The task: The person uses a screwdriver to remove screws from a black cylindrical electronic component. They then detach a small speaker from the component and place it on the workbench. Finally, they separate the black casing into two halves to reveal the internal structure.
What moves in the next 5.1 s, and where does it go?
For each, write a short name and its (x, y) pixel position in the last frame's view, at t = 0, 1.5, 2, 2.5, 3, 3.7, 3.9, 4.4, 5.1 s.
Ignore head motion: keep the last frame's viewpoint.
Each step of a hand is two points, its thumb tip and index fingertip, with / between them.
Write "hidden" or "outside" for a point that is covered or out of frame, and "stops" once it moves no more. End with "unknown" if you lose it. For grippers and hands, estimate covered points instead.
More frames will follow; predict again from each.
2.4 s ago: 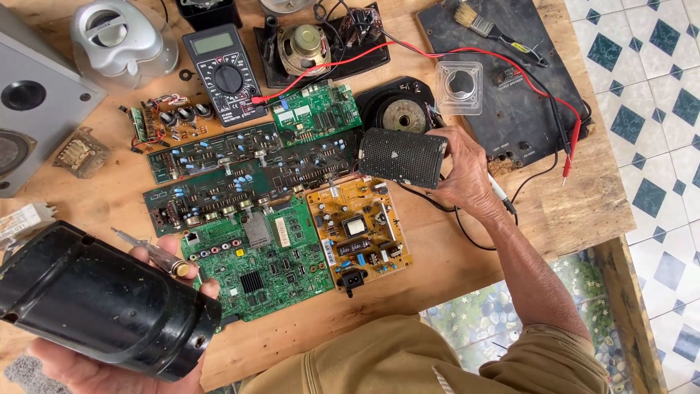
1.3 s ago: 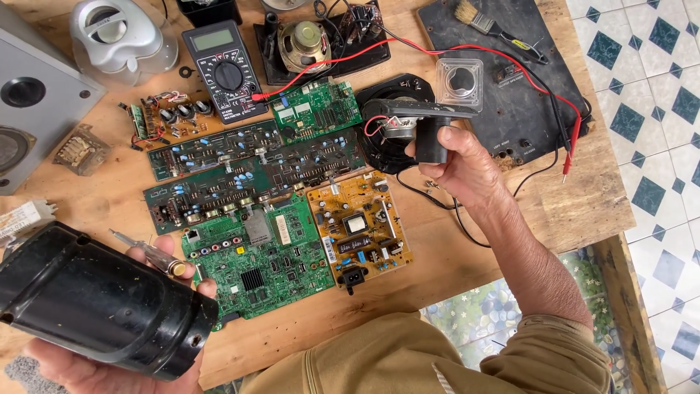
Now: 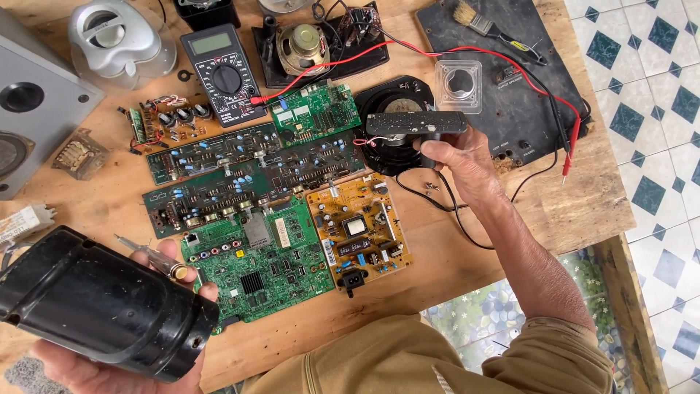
small speaker on black grille panel: (416, 126) (418, 120) (418, 125) (375, 141) (170, 177) (53, 208) (61, 225) (124, 201) (121, 210)
clear-handled screwdriver: (156, 258) (156, 261) (154, 263) (153, 269) (28, 344) outside outside (2, 359) (12, 349)
black rounded casing shell with beige interior: (105, 304) (104, 304) (101, 307) (95, 314) outside outside outside outside outside
left hand: (45, 345)/(135, 252) (39, 345)/(139, 254) (40, 349)/(129, 253) (34, 367)/(119, 258) outside outside outside outside outside
right hand: (422, 144)/(430, 120) (424, 142)/(434, 117) (426, 145)/(424, 133) (393, 159)/(380, 136) (183, 197)/(199, 163) (98, 201)/(91, 184) (100, 214)/(79, 194) (113, 233)/(104, 228) (114, 245)/(107, 239)

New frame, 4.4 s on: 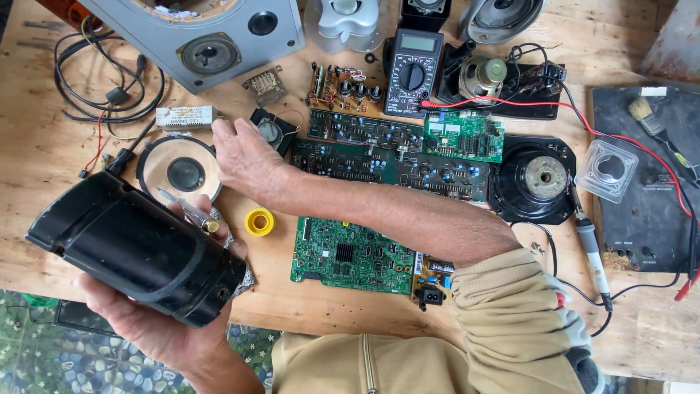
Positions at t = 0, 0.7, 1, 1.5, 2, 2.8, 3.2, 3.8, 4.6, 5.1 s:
small speaker on black grille panel: (270, 134) (266, 140) (258, 148) stops
clear-handled screwdriver: (191, 212) (201, 209) (202, 207) (338, 208) (384, 208) (632, 225) hidden hidden hidden hidden
black rounded casing shell with beige interior: (137, 250) (148, 243) (148, 248) (282, 258) (334, 261) (403, 242) (435, 217) (465, 211) (484, 219) (481, 227)
casing cover with oval grille: hidden hidden hidden hidden hidden hidden (394, 210) (422, 208) (440, 211) (434, 214)
left hand: (86, 277)/(141, 199) (96, 267)/(163, 198) (98, 276)/(180, 199) (285, 229)/(329, 222) (318, 242)/(370, 232) (382, 250)/(391, 227) (420, 245)/(401, 196) (458, 246)/(428, 187) (468, 253)/(443, 191) (467, 230)/(452, 196)
right hand: (250, 155)/(244, 148) (248, 165)/(243, 157) (279, 129)/(256, 111) (384, 213)/(376, 195) (387, 272)/(381, 251) (622, 226)/(617, 211) (441, 238)/(437, 161) (458, 229)/(464, 166) (474, 241)/(481, 178) (475, 210)/(477, 173)

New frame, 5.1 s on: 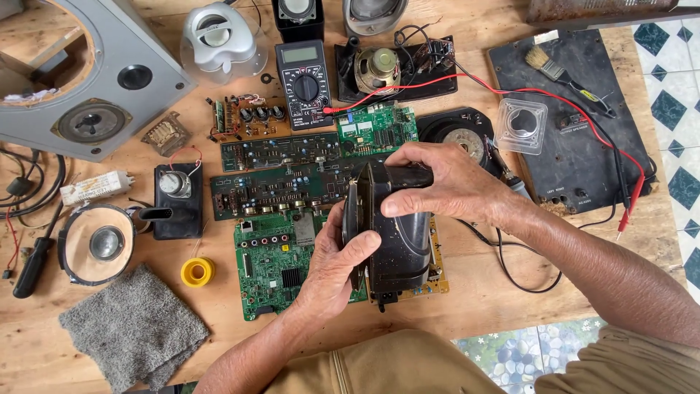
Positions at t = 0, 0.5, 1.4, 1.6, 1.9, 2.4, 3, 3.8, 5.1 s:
clear-handled screwdriver: hidden hidden hidden hidden (498, 211) (482, 189) (467, 168) hidden hidden
black rounded casing shell with beige interior: (398, 224) (392, 207) (395, 211) (397, 209) (398, 189) (393, 168) (395, 163) (390, 146) (444, 96)
casing cover with oval grille: (352, 224) (350, 220) (346, 222) (347, 221) (347, 200) (350, 157) (337, 172) (350, 175) (341, 167)
left hand: (383, 233)/(369, 200) (395, 227)/(358, 193) (389, 224)/(358, 199) (390, 223)/(359, 197) (382, 204)/(366, 176) (384, 172)/(374, 144) (351, 170)/(357, 158) (381, 159)/(368, 151) (321, 137)/(362, 144)
right hand: (382, 212)/(384, 171) (360, 210)/(373, 139) (363, 202)/(376, 141) (363, 203)/(375, 140) (372, 173)/(386, 121) (384, 152)/(381, 117) (419, 139)/(386, 88) (404, 100)/(398, 101) (461, 34)/(460, 42)

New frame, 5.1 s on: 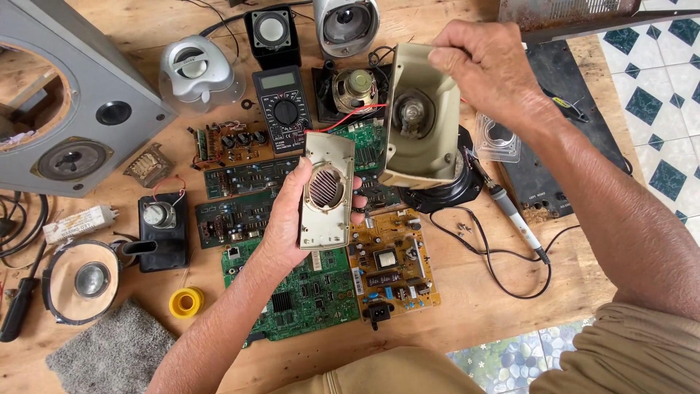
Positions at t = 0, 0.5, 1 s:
black rounded casing shell with beige interior: (422, 115) (403, 117) (474, 21)
casing cover with oval grille: (326, 190) (317, 191) (292, 212)
left hand: (304, 163)/(346, 166) (296, 163)/(331, 165) (267, 186)/(306, 182)
right hand: (433, 56)/(432, 64) (415, 52)/(416, 63) outside

